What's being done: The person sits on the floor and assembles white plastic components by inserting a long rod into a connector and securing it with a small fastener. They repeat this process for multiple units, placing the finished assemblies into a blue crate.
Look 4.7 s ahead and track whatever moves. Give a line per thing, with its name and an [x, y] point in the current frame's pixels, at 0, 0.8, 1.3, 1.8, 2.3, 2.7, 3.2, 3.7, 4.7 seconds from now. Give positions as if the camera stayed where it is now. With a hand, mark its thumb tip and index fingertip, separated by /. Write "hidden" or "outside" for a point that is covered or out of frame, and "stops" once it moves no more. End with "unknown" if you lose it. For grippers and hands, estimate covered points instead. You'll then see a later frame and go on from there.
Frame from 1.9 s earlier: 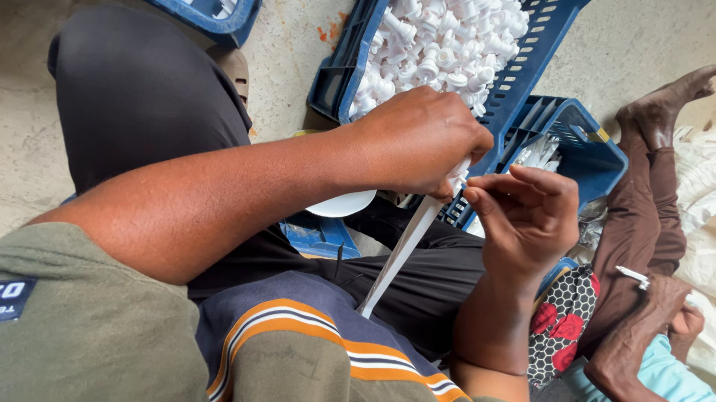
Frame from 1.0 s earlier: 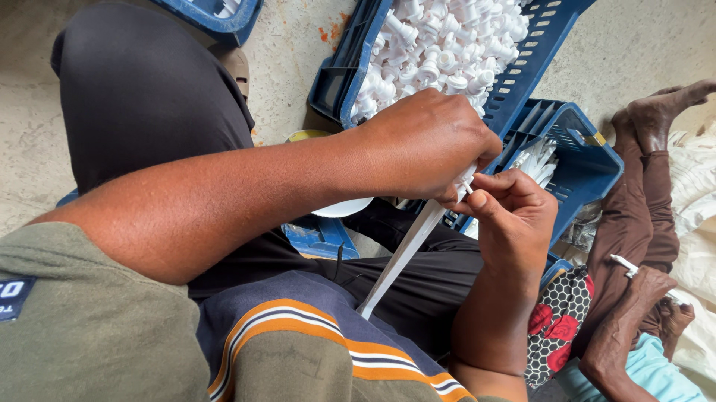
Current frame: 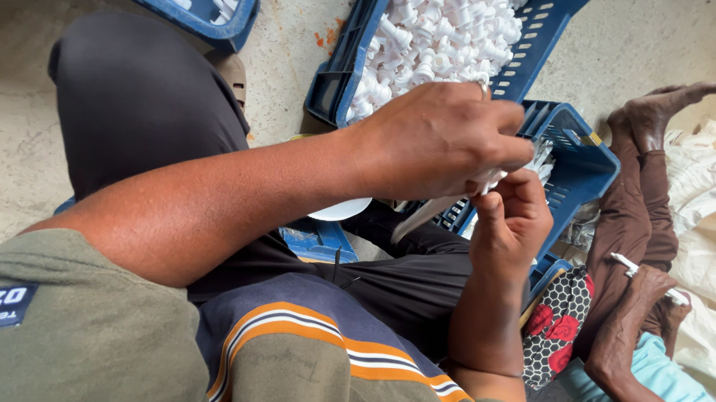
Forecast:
white plastic rod with connector: [441, 205] [508, 198] [510, 197] [498, 95] hidden hidden hidden hidden hidden
long white plastic rod: hidden hidden hidden hidden hidden hidden hidden [603, 198] [524, 132]
left hand: [481, 176]/[501, 156] [499, 174]/[519, 166] [491, 193]/[517, 167] [473, 105]/[490, 44] outside [383, 38]/[378, 6] [409, 29]/[414, 17] unknown
right hand: [492, 193]/[491, 176] [470, 215]/[527, 191] [485, 197]/[526, 186] [506, 162]/[576, 131] [530, 134]/[554, 126] [567, 176]/[566, 169] [475, 192]/[481, 184] [578, 220]/[572, 218] [514, 157]/[529, 140]

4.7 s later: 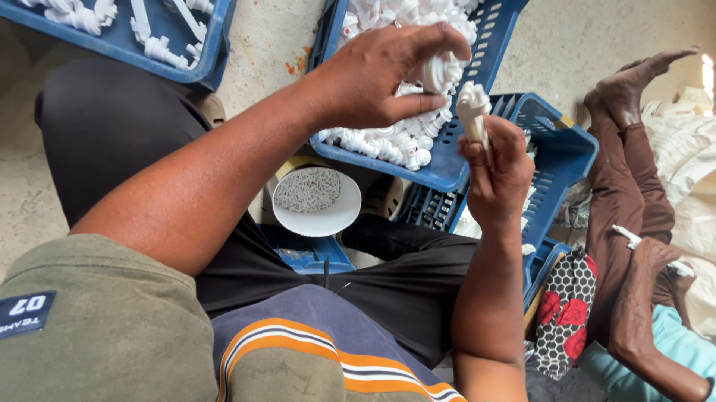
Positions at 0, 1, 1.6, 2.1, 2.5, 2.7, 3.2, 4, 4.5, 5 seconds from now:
long white plastic rod: [474, 116] [469, 127] [472, 137] [467, 134] [445, 197] [447, 207] [446, 209] [445, 207] [442, 205] [438, 203]
white plastic connector: [439, 73] [447, 110] [453, 131] [449, 128] [442, 121] [437, 123] [431, 131] [436, 124] stops
left hand: [446, 100]/[464, 53] [452, 138]/[474, 102] [457, 149]/[464, 115] [453, 144]/[453, 109] [446, 140]/[448, 111] [440, 140]/[444, 117] [433, 149]/[438, 122] [446, 147]/[446, 119] [446, 143]/[445, 118] [446, 149]/[445, 122]
right hand: [470, 141]/[481, 123] [464, 138]/[477, 111] [460, 145]/[471, 129] [453, 142]/[463, 129] [448, 143]/[467, 127] [444, 147]/[462, 131] [440, 153]/[454, 138] [444, 154]/[458, 136] stops

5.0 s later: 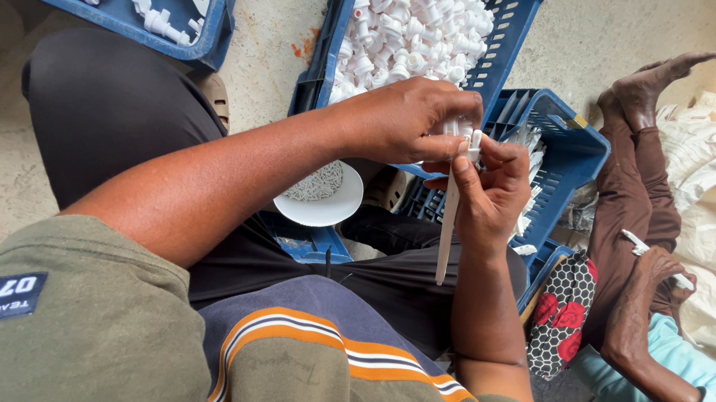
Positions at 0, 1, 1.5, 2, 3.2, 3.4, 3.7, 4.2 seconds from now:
long white plastic rod: [451, 209] [453, 216] [447, 200] [448, 195] [427, 193] [430, 190] [428, 194] [426, 209]
white plastic connector: [456, 130] [449, 136] [446, 125] [444, 105] [423, 111] [424, 115] [421, 124] [418, 129]
left hand: [464, 155]/[464, 126] [448, 157]/[441, 132] [443, 143]/[446, 120] [442, 126]/[446, 100] [418, 131]/[419, 109] [418, 130]/[422, 110] [425, 154]/[423, 113] [421, 155]/[417, 123]
right hand: [462, 160]/[478, 145] [458, 159]/[468, 145] [479, 163]/[476, 142] [340, 194]/[332, 183] [456, 174]/[431, 159] [430, 185]/[423, 163] [427, 187]/[420, 168] [423, 194]/[415, 173]

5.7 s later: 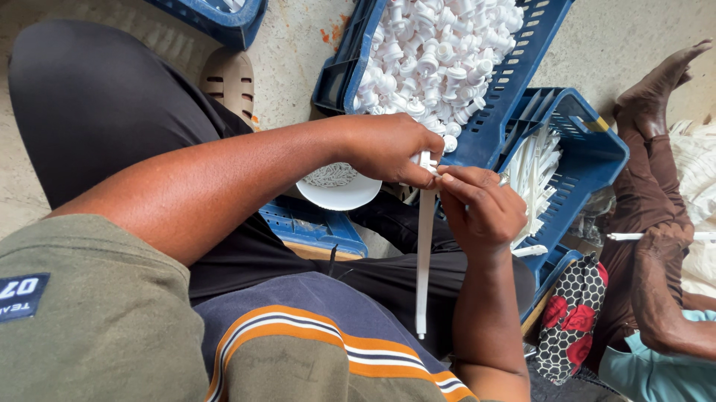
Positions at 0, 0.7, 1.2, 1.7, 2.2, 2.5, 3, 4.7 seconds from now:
long white plastic rod: [425, 246] [448, 249] [442, 242] [456, 203] [475, 164] [476, 168] [480, 177] hidden
white plastic connector: [426, 161] [425, 162] [424, 162] [449, 151] [461, 156] [465, 163] [460, 169] hidden
left hand: [431, 187]/[426, 166] [419, 201]/[423, 167] [417, 205]/[418, 165] [444, 173]/[449, 135] [463, 146]/[474, 134] [461, 148]/[482, 135] [457, 153]/[486, 145] [392, 0]/outside
right hand: [438, 174]/[446, 178] [435, 168]/[441, 182] [431, 174]/[441, 179] [456, 168]/[460, 146] [441, 172]/[478, 150] [438, 174]/[483, 151] [455, 172]/[485, 159] [649, 159]/[641, 160]

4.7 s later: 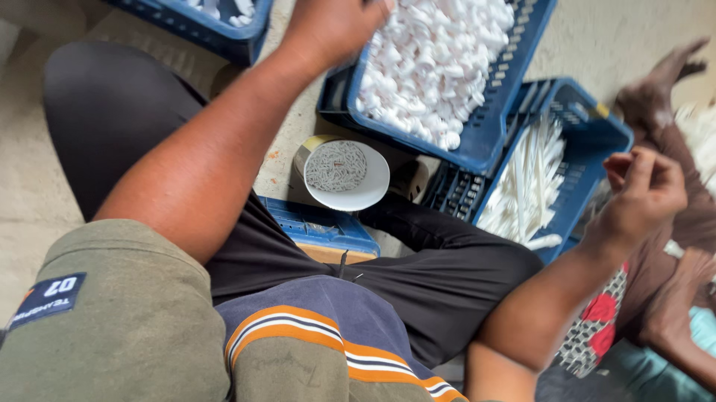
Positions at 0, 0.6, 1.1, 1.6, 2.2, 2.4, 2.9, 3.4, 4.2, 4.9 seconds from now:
long white plastic rod: hidden hidden [618, 88] outside [425, 55] [459, 110] [496, 83] [503, 163] [505, 157] [502, 172]
white plastic connector: hidden hidden hidden hidden [517, 52] [539, 67] [492, 66] [515, 22] [479, 83] [479, 86]
left hand: [381, 12]/outside [465, 95]/[460, 56] [491, 48]/[476, 15] outside [495, 15]/outside [517, 76]/[525, 57] [520, 84]/[519, 65] [523, 28]/outside [493, 132]/[506, 68] [474, 126]/[487, 66]
right hand: [643, 146]/[636, 148] [494, 180]/[513, 169] [605, 98]/[606, 96] [418, 87]/[433, 53] [514, 70]/[528, 64] [553, 87]/[557, 84] [472, 100]/[516, 72] [528, 130]/[540, 102] [510, 132]/[518, 105] [507, 138]/[511, 111]

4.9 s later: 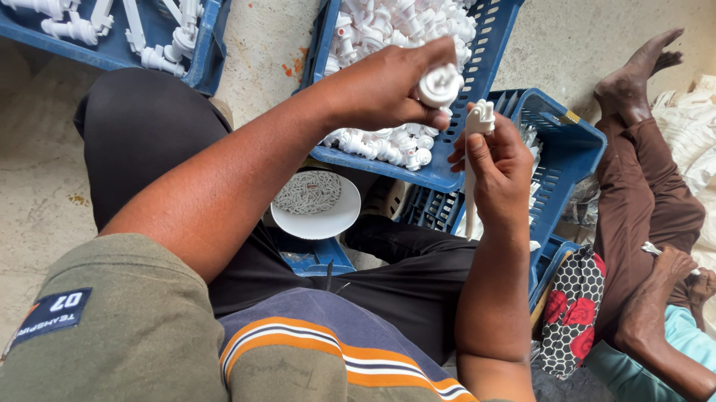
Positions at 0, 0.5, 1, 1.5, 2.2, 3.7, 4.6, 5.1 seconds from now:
long white plastic rod: [472, 168] [475, 141] [473, 142] [473, 146] [460, 134] [473, 160] [448, 140] [435, 120]
white plastic connector: [440, 87] [439, 104] [442, 116] [446, 126] [436, 128] [431, 95] [425, 101] [419, 111]
left hand: [440, 126]/[446, 68] [443, 146]/[456, 82] [453, 155]/[467, 108] [462, 160]/[459, 121] [443, 149]/[447, 115] [433, 112]/[433, 84] [419, 120]/[418, 91] [417, 130]/[417, 95]
right hand: [472, 134]/[473, 108] [462, 145]/[475, 118] [459, 147]/[473, 119] [452, 140]/[466, 124] [448, 140]/[464, 134] [298, 182]/[301, 165] [418, 202]/[409, 195] [445, 139]/[445, 130]

